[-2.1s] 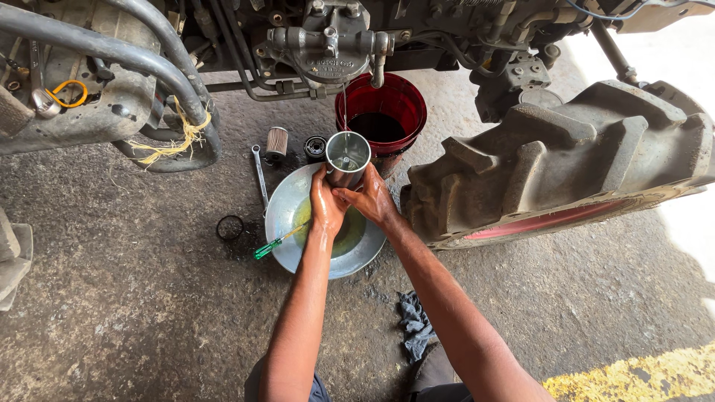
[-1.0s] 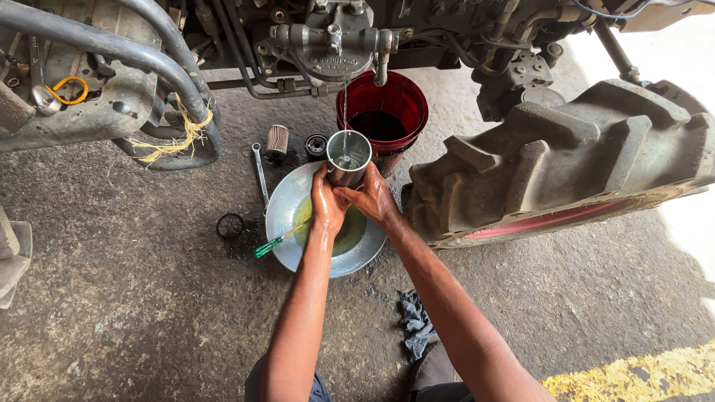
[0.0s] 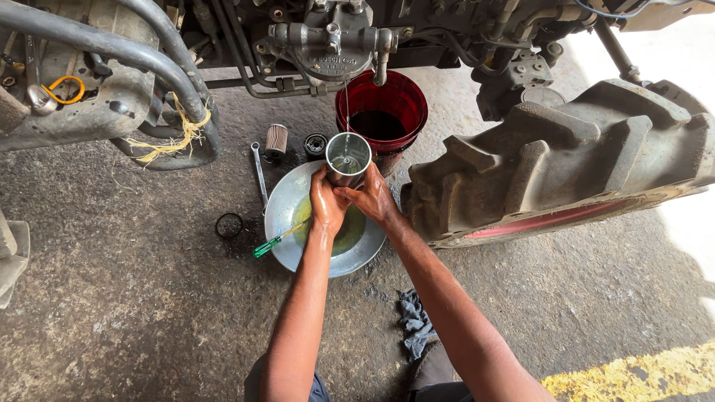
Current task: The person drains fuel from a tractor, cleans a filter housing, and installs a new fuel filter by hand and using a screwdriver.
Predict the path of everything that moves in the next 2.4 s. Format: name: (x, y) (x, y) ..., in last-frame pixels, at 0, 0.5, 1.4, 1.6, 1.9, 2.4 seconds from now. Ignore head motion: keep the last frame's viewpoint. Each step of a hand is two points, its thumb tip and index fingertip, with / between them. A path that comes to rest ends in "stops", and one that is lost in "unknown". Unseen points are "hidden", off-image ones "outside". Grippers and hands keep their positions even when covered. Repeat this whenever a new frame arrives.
right hand: (336, 192)/(353, 155) (337, 192)/(353, 157) (335, 192)/(352, 157) (331, 189)/(357, 144) (330, 182)/(367, 135) (338, 175)/(365, 138)

